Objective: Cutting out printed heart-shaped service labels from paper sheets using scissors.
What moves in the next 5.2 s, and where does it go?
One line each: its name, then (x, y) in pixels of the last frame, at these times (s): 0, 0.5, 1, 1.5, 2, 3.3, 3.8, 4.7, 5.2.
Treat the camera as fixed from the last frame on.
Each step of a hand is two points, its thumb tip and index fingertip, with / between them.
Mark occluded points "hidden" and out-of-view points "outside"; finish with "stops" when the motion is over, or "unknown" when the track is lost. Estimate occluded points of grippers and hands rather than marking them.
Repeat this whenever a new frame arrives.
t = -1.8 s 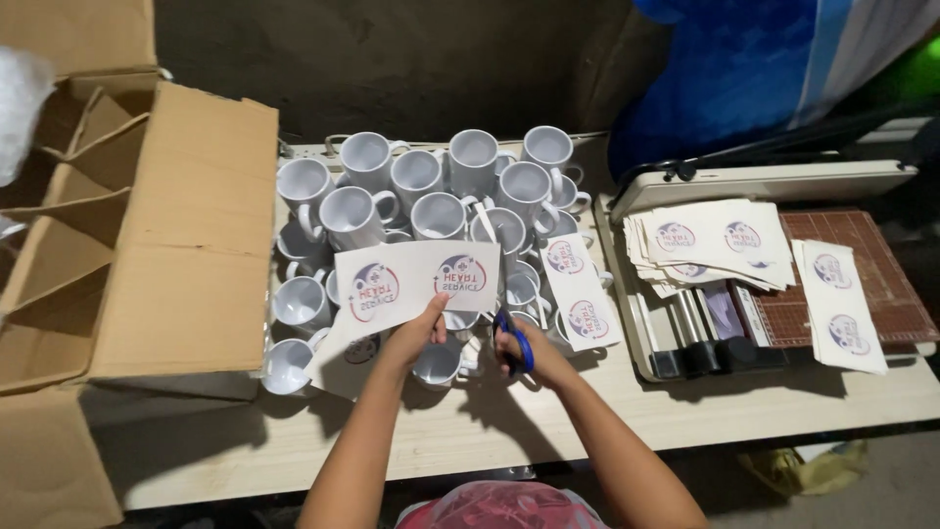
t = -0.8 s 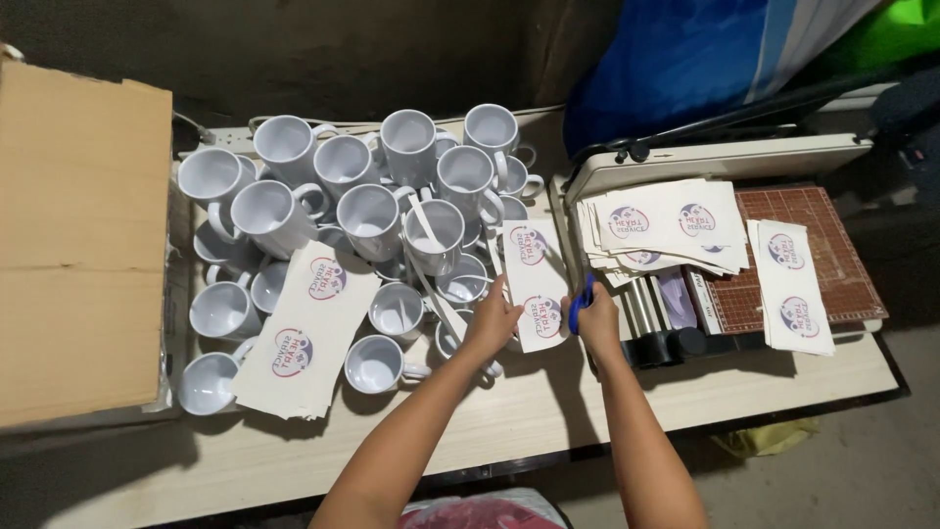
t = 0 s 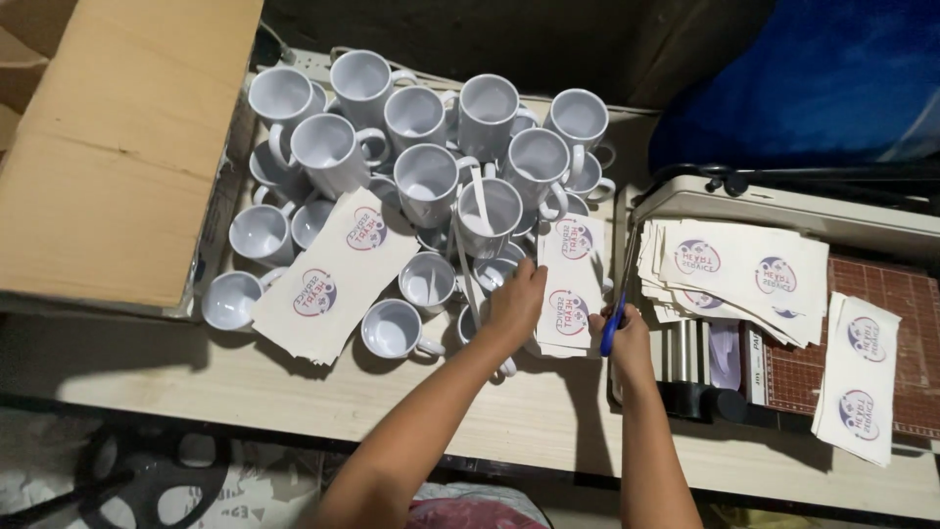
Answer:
blue-handled scissors: (618, 306) (616, 298) (563, 260) (350, 207) (351, 205) (364, 198) (367, 192) (517, 119) (459, 208)
white sheet with two heart logos: (336, 269) (336, 269) (336, 269) (328, 263) (313, 256) (317, 262) (326, 227) (385, 138) (346, 74)
left hand: (535, 292)/(540, 270) (494, 277)/(501, 267) (370, 247)/(363, 233) (351, 259)/(322, 227) (349, 252)/(327, 223) (332, 233)/(326, 214) (326, 227)/(328, 214) (418, 193)/(424, 196) (398, 91)/(419, 104)
right hand: (591, 316)/(602, 316) (587, 316)/(599, 314) (539, 264)/(563, 255) (356, 231)/(361, 213) (354, 228)/(362, 210) (364, 230)/(373, 200) (373, 217)/(379, 200) (476, 149)/(490, 138) (448, 235)/(443, 221)

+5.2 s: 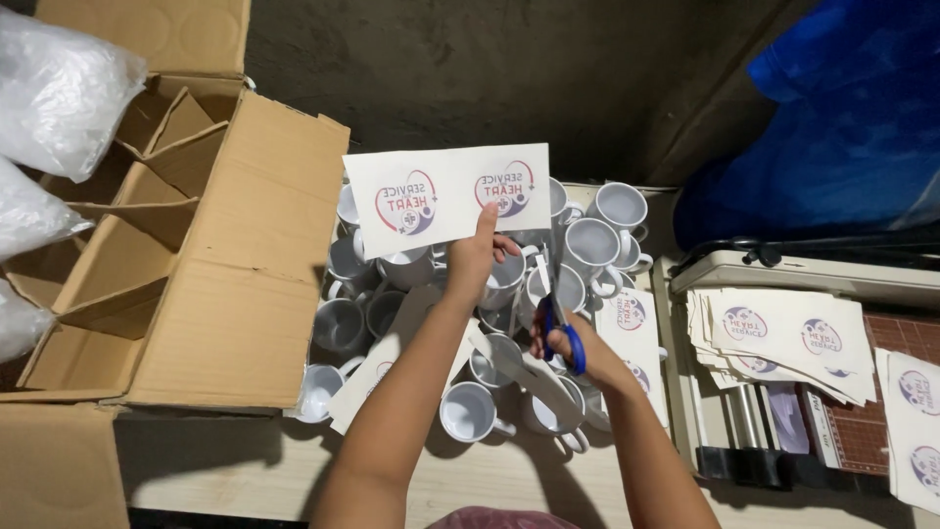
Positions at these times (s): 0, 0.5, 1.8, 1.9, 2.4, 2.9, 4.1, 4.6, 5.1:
blue-handled scissors: (555, 306) (547, 297) (529, 334) (524, 341) (578, 281) (560, 304) (541, 323) (559, 319) (567, 321)
white sheet with two heart logos: (449, 195) (456, 205) (456, 255) (451, 253) (503, 292) (495, 201) (510, 206) (524, 226) (528, 239)
left hand: (493, 207)/(506, 214) (500, 214)/(508, 220) (492, 277)/(496, 279) (490, 279)/(494, 280) (488, 322)/(492, 310) (475, 240)/(472, 245) (483, 241)/(475, 253) (495, 256)/(491, 266) (499, 267)/(499, 271)
right hand: (555, 334)/(534, 316) (542, 317)/(533, 325) (518, 344)/(518, 353) (512, 353)/(514, 363) (583, 314)/(546, 309) (551, 327)/(545, 305) (543, 348)/(529, 346) (532, 331)/(532, 334) (535, 316)/(530, 317)

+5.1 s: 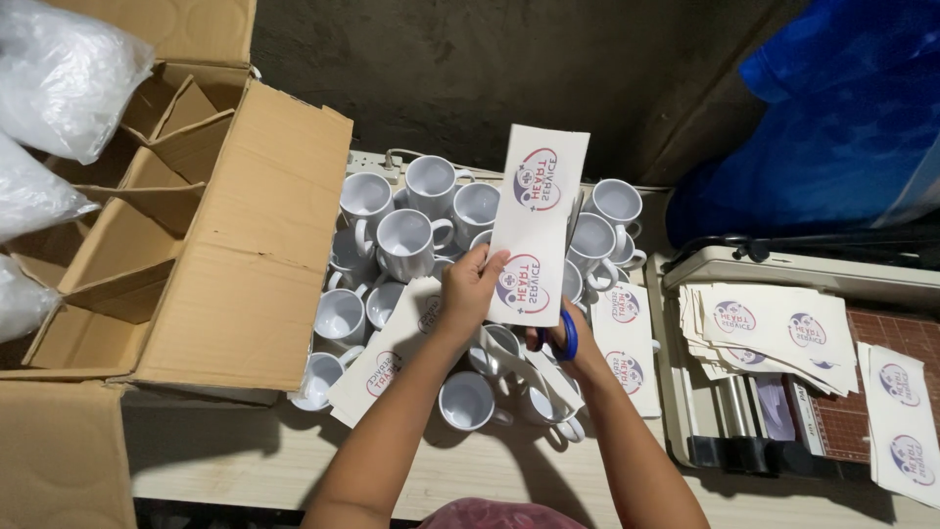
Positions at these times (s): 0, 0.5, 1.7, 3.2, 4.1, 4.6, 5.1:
blue-handled scissors: (567, 309) (571, 309) (566, 322) (631, 268) (553, 339) stops
white sheet with two heart logos: (533, 226) (537, 235) (532, 259) (514, 279) (468, 253) (475, 260) (481, 269)
left hand: (504, 253)/(503, 257) (507, 260)/(497, 274) (502, 284)/(495, 296) (451, 266)/(474, 279) (498, 260)/(501, 277) (502, 268)/(507, 294) (507, 285)/(510, 302)
right hand: (536, 303)/(531, 305) (535, 304)/(531, 295) (536, 305)/(527, 289) (584, 287)/(589, 282) (546, 375)/(530, 356) (541, 368)/(540, 374) (543, 355)/(541, 364)

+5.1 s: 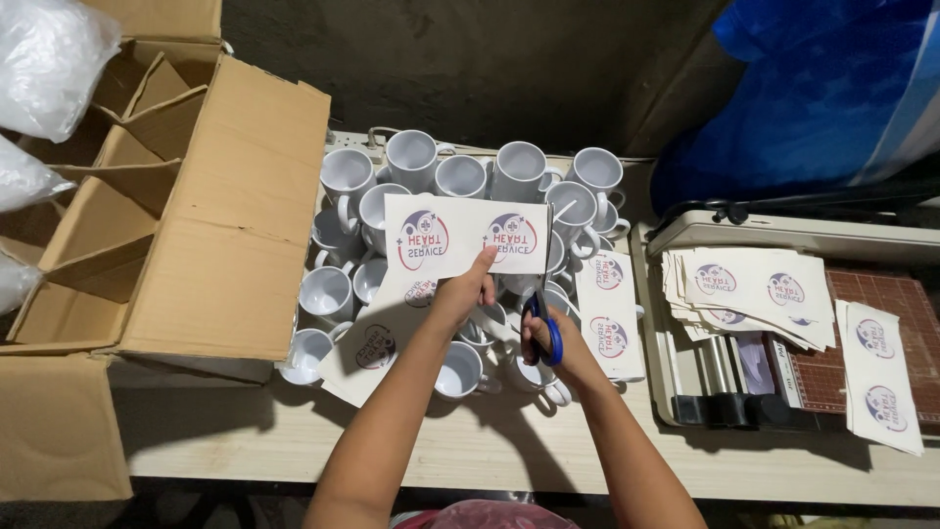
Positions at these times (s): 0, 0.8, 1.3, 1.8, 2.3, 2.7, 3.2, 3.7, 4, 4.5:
blue-handled scissors: (542, 300) (577, 249) (547, 308) (537, 331) (536, 334) (549, 325) (557, 315) (557, 310) (553, 320) (661, 282)
white sheet with two heart logos: (466, 237) (507, 290) (489, 247) (496, 243) (497, 245) (509, 254) (518, 267) (517, 282) (513, 283) (591, 293)
left hand: (492, 251)/(496, 268) (510, 326)/(510, 325) (473, 246)/(476, 253) (479, 241)/(478, 253) (481, 242)/(482, 251) (491, 252)/(488, 266) (502, 263)/(501, 277) (503, 275)/(505, 282) (501, 277)/(503, 286) (572, 297)/(573, 300)
right hand: (528, 316)/(528, 327) (540, 283)/(545, 274) (531, 326)/(530, 319) (517, 350)/(516, 349) (513, 344)/(517, 352) (522, 329)/(519, 334) (530, 312)/(521, 299) (532, 300)/(520, 290) (530, 303)/(519, 298) (621, 302)/(629, 294)

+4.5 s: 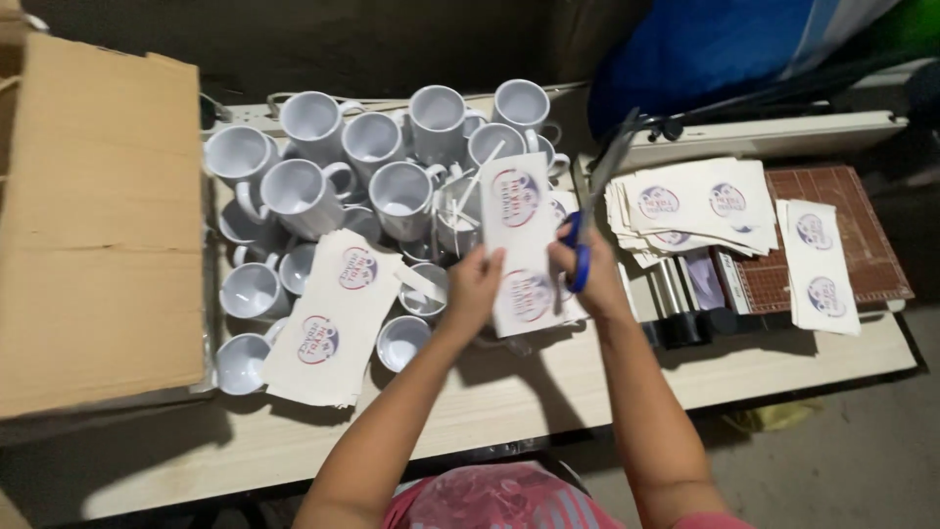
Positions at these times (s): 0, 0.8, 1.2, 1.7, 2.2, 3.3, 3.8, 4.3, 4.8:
blue-handled scissors: (585, 223) (596, 253) (566, 256) (397, 267) (396, 246) (403, 250) (406, 251) (400, 251) (403, 240)
white sheet with two heart logos: (521, 245) (562, 251) (539, 260) stops
white sheet with two heart logos: (335, 314) (335, 314) (335, 314) (330, 317) (332, 315) (330, 316) (332, 314) (330, 312) (333, 285)
left hand: (500, 253)/(503, 256) (564, 285)/(549, 259) (440, 268)/(437, 260) (378, 291)/(355, 275) (376, 285)/(362, 269) (380, 271)/(371, 254) (385, 271)/(371, 256) (375, 268)/(372, 260) (387, 278)/(381, 274)
right hand: (548, 251)/(556, 241) (577, 258)/(594, 260) (558, 253)/(570, 245) (385, 279)/(393, 267) (388, 263)/(393, 250) (388, 267)/(391, 253) (390, 267)/(395, 253) (382, 268)/(387, 258) (380, 258)/(394, 257)

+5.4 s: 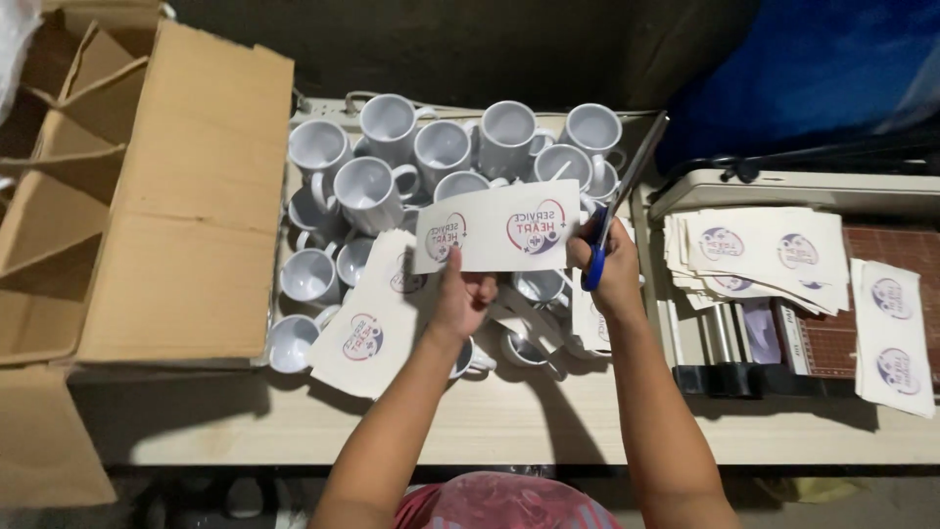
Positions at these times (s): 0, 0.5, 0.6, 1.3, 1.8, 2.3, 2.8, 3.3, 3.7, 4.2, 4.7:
blue-handled scissors: (609, 217) (604, 265) (575, 305) (559, 302) (565, 281) (570, 274) (572, 287) (579, 253) (542, 341) (536, 339) (543, 328)
white sheet with two heart logos: (496, 231) (472, 197) (471, 195) (476, 199) (487, 212) (491, 222) (467, 230) (499, 243) (472, 196) (479, 183) (496, 195)
left hand: (453, 252)/(481, 253) (482, 214)/(494, 221) (478, 210)/(490, 215) (479, 213)/(490, 217) (486, 225)/(500, 228) (488, 236)/(500, 243) (459, 244)/(458, 238) (494, 260)/(494, 249) (456, 219)/(452, 232) (460, 208)/(454, 226) (476, 218)/(475, 224)
right hand: (573, 242)/(583, 233) (577, 290)/(574, 281) (569, 335)/(554, 326) (545, 320)/(544, 329) (550, 301)/(545, 309) (565, 283)/(549, 295) (571, 299)/(554, 306) (534, 276)/(547, 271) (534, 385)/(527, 354) (537, 381)/(524, 366) (529, 355)/(532, 357)

